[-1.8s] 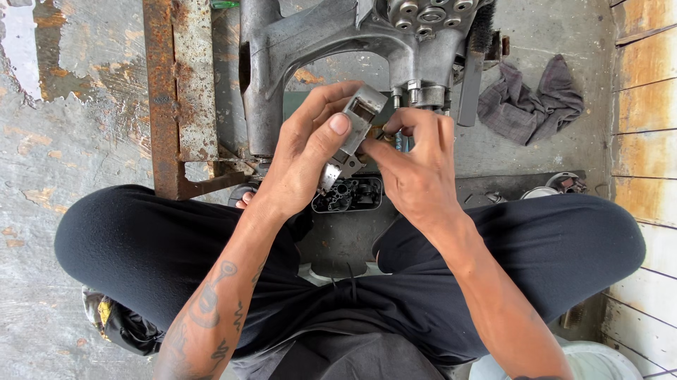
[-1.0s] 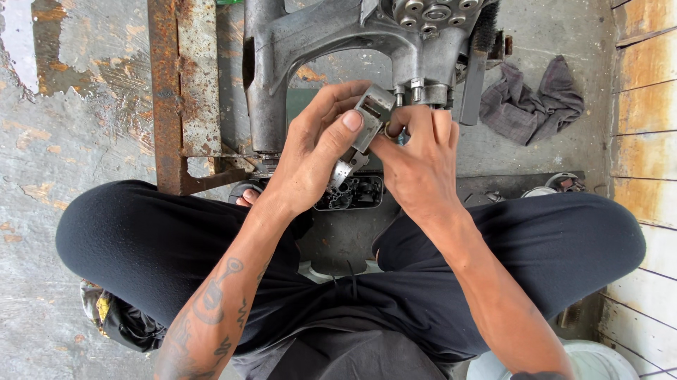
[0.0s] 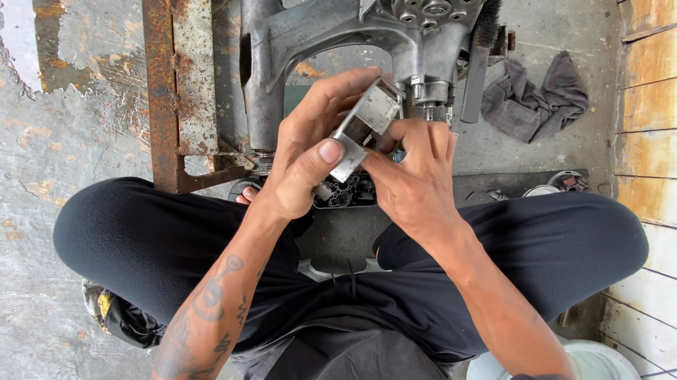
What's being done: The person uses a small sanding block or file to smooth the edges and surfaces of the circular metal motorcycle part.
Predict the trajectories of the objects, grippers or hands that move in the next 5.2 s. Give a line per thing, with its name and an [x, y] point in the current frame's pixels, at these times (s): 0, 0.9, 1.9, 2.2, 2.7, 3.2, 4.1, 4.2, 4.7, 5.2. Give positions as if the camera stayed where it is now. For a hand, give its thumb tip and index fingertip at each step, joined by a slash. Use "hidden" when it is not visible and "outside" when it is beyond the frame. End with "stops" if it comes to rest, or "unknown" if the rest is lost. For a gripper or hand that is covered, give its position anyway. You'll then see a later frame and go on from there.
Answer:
round perforated metal clutch basket: [358, 131] [357, 133] [358, 132] [360, 133] [359, 132] [352, 125] [348, 107] [347, 109] [334, 114] [357, 126]
small dark folded sandpaper piece: hidden hidden hidden hidden hidden [369, 153] [387, 147] [384, 150] [378, 153] [361, 164]
left hand: [337, 151]/[372, 80] [334, 152]/[372, 81] [336, 149]/[371, 78] [338, 151]/[373, 83] [337, 149]/[372, 82] [324, 142]/[362, 73] [290, 115]/[342, 31] [294, 115]/[347, 34] [278, 108]/[339, 30] [336, 150]/[375, 71]
right hand: [379, 145]/[349, 154] [376, 144]/[353, 154] [367, 156]/[355, 156] [364, 157]/[354, 163] [362, 156]/[354, 156] [376, 152]/[364, 154] [384, 157]/[381, 150] [379, 160]/[375, 153] [376, 153]/[370, 150] [383, 154]/[361, 156]

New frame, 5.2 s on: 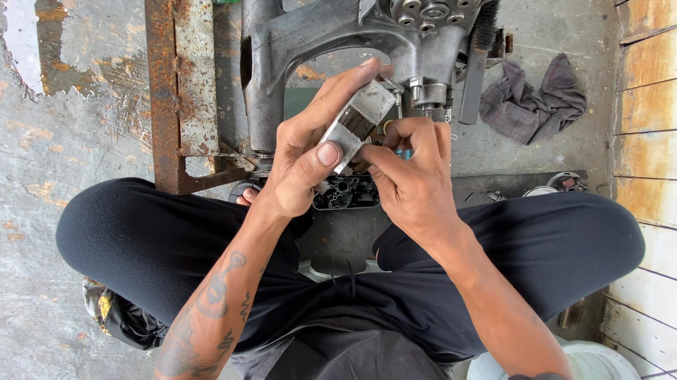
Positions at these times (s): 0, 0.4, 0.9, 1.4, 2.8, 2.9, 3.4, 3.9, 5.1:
round perforated metal clutch basket: [354, 127] [356, 134] [357, 134] [359, 134] [345, 124] [347, 128] [346, 130] [349, 131] [344, 114]
small dark folded sandpaper piece: [360, 165] hidden hidden hidden [365, 153] [368, 154] [359, 165] [351, 173] [378, 151]
left hand: [334, 150]/[372, 72] [339, 164]/[377, 88] [336, 166]/[377, 88] [337, 164]/[378, 90] [311, 128]/[357, 54] [323, 135]/[364, 62] [324, 142]/[369, 65] [327, 146]/[370, 69] [294, 129]/[350, 43]
right hand: [382, 155]/[360, 157] [365, 153]/[366, 165] [354, 165]/[360, 171] [353, 166]/[354, 171] [369, 158]/[362, 151] [375, 155]/[366, 149] [380, 158]/[360, 157] [353, 164]/[350, 167] [376, 161]/[374, 155]

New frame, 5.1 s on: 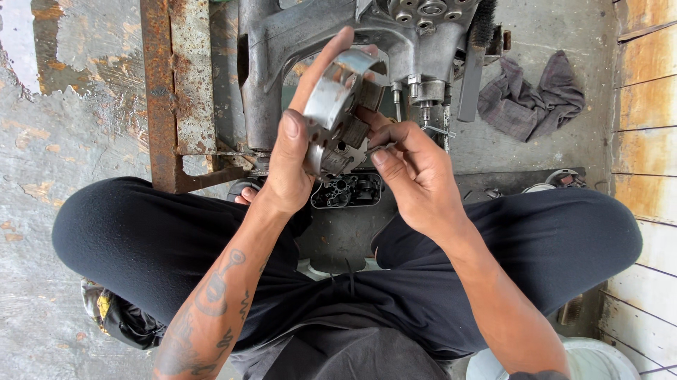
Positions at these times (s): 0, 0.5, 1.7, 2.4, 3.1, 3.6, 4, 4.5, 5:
round perforated metal clutch basket: [342, 112] [348, 126] [356, 131] [335, 115] [335, 109] [343, 117] [346, 125] [347, 122] [329, 112]
small dark folded sandpaper piece: [377, 149] [356, 168] hidden [374, 144] [371, 151] [358, 163] [351, 169] [344, 174] [383, 146]
left hand: [290, 127]/[347, 40] [313, 138]/[366, 60] [328, 157]/[368, 77] [296, 143]/[347, 48] [296, 132]/[331, 33] [320, 152]/[358, 55] [326, 162]/[365, 70] [325, 160]/[365, 68] [297, 142]/[331, 35]
right hand: [375, 159]/[372, 153] [366, 160]/[351, 166] [356, 167]/[348, 172] [374, 157]/[370, 150] [370, 154]/[363, 151] [368, 158]/[354, 156] [362, 167]/[351, 165] [353, 168]/[343, 170] [379, 149]/[375, 145]

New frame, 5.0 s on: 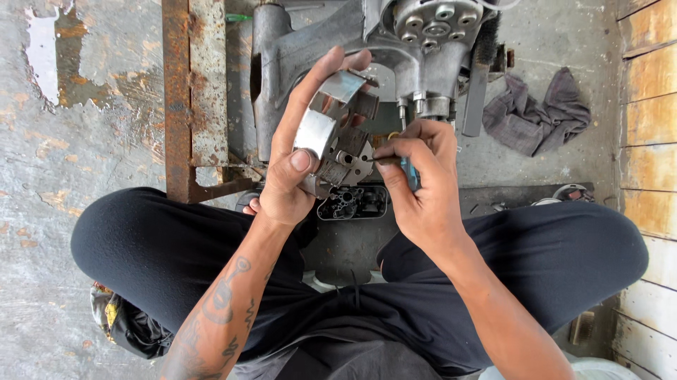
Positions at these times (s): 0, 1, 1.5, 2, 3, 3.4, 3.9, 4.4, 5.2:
round perforated metal clutch basket: [334, 130] [329, 128] [363, 153] [367, 172] [340, 127] [332, 124] [344, 125] [360, 144] [358, 145]
small dark folded sandpaper piece: [386, 160] [374, 165] [342, 175] [371, 141] [385, 158] [399, 156] [384, 167] [371, 174] [354, 184]
left hand: [304, 159]/[337, 59] [274, 119]/[335, 54] [329, 100]/[374, 99] [348, 117]/[370, 152] [299, 88]/[348, 79] [291, 127]/[333, 52] [306, 146]/[352, 73] [337, 182]/[384, 88] [332, 176]/[372, 92]
right hand: [383, 164]/[379, 159] [383, 172]/[375, 163] [354, 179]/[346, 180] [375, 155]/[373, 142] [391, 165]/[381, 157] [401, 166]/[391, 167] [388, 175]/[384, 168] [370, 174]/[356, 177] [358, 178]/[360, 177]

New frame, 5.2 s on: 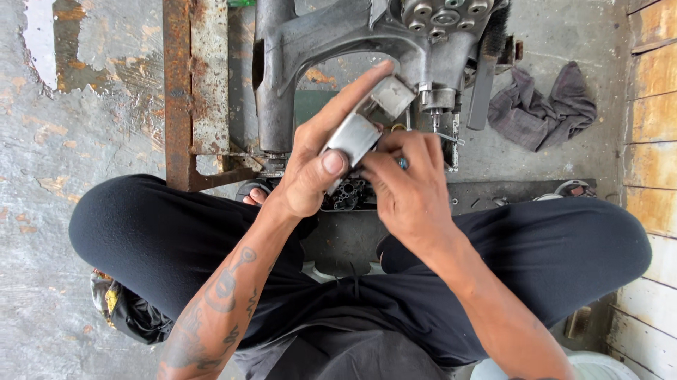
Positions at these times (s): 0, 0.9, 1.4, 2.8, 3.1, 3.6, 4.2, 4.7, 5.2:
round perforated metal clutch basket: [365, 129] [367, 131] [346, 115] [361, 125] [357, 126] [359, 131] stops
small dark folded sandpaper piece: [358, 171] [359, 175] [379, 153] [348, 179] [344, 183] [353, 183] stops
left hand: [338, 161]/[381, 74] [340, 164]/[389, 77] [311, 141]/[349, 36] [320, 111]/[378, 59] [315, 129]/[378, 59] [317, 148]/[382, 74] [322, 152]/[384, 76] [328, 148]/[386, 79] [329, 147]/[380, 76]
right hand: [362, 166]/[364, 164] [359, 173]/[358, 173] [380, 171]/[373, 164] [356, 184]/[348, 184] [355, 189]/[345, 189] [364, 183]/[352, 181] [363, 184]/[353, 179] [359, 181]/[351, 185] [355, 179]/[352, 184]

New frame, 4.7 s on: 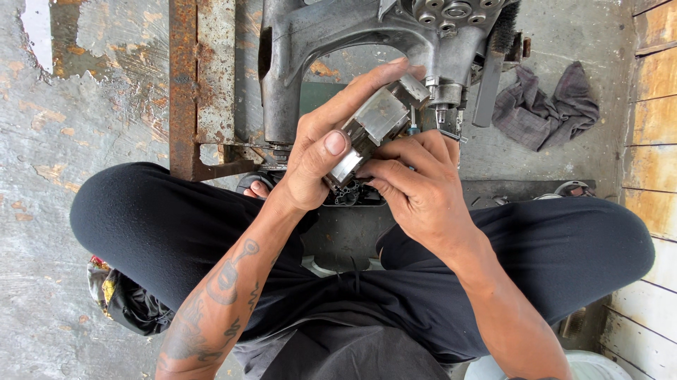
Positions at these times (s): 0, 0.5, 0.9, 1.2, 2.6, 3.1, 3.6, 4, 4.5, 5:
round perforated metal clutch basket: [374, 127] [373, 124] [377, 125] [380, 127] [325, 98] [333, 105] [333, 106] [341, 115] [335, 113] [333, 106]
small dark folded sandpaper piece: [364, 179] [360, 176] [351, 183] [353, 182] [389, 139] [394, 137] [412, 133] [377, 145] [375, 140] [382, 142]
left hand: [344, 139]/[401, 72] [344, 139]/[395, 69] [346, 142]/[399, 72] [348, 142]/[405, 75] [333, 90]/[279, 60] [361, 105]/[293, 54] [322, 83]/[301, 64] [326, 90]/[316, 91] [320, 86]/[315, 89] [354, 101]/[295, 64]
right hand: [367, 176]/[359, 180] [363, 174]/[360, 179] [354, 184]/[351, 181] [356, 183]/[354, 184] [381, 154]/[390, 158] [382, 147]/[395, 159] [407, 143]/[407, 143] [378, 147]/[373, 141] [380, 143]/[371, 135] [385, 151]/[381, 140]

